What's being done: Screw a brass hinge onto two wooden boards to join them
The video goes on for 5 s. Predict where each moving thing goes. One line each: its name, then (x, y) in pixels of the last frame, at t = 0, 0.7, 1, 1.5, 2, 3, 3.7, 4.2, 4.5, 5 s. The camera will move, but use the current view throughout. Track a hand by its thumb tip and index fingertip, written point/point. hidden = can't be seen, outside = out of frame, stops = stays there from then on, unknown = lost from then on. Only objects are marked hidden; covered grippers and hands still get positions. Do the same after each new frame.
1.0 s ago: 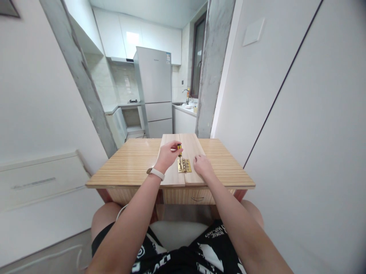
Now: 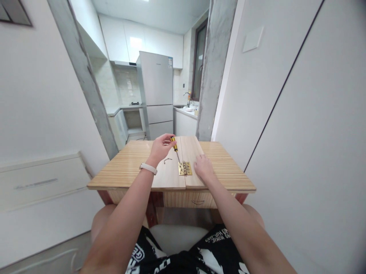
yellow and black screwdriver: (176, 148) (203, 150) (207, 157) (211, 160) (214, 162) (207, 152) (196, 151) (192, 152) stops
left hand: (177, 143)/(175, 137) (164, 161)/(168, 159) (164, 164)/(165, 165) (172, 161)/(174, 162) (188, 166)/(191, 163) (189, 169)/(196, 163) (189, 169)/(193, 162) stops
right hand: (196, 160)/(196, 160) (200, 146)/(199, 144) (204, 152)/(203, 152) (210, 155)/(208, 154) (213, 157)/(211, 156) (207, 145)/(205, 144) (202, 141)/(197, 146) (196, 139)/(192, 147) (190, 142)/(187, 148) (192, 146)/(188, 150)

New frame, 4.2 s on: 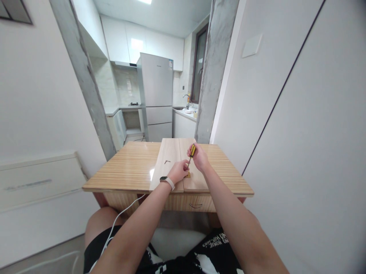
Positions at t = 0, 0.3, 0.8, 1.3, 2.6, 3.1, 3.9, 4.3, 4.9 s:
left hand: (186, 172)/(191, 166) (187, 172)/(191, 165) (187, 172)/(192, 166) (189, 171)/(192, 167) (189, 170)/(191, 169) (189, 170)/(190, 170) (190, 170)/(191, 170) (190, 169)/(191, 170) (182, 165)/(186, 165)
right hand: (196, 142)/(191, 149) (189, 145)/(186, 150) (192, 149)/(187, 152) (184, 148)/(191, 150) (186, 148)/(189, 149) (191, 147)/(186, 148) (190, 147)/(187, 148) (186, 146)/(192, 147) (186, 148)/(190, 149)

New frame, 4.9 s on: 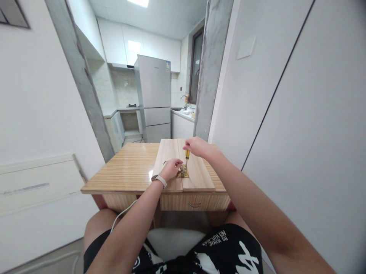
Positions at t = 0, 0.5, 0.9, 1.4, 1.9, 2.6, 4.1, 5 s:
left hand: (180, 165)/(184, 164) (174, 174)/(177, 166) stops

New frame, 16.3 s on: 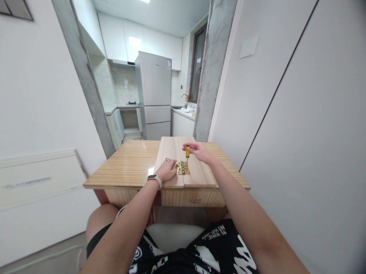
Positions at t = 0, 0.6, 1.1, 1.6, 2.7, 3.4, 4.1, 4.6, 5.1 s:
left hand: (174, 169)/(178, 163) (175, 169)/(178, 163) (175, 169)/(178, 163) (175, 169)/(178, 163) (175, 169)/(178, 163) (174, 169)/(178, 163) (175, 169)/(178, 163) (167, 162)/(171, 157) (165, 160)/(164, 157)

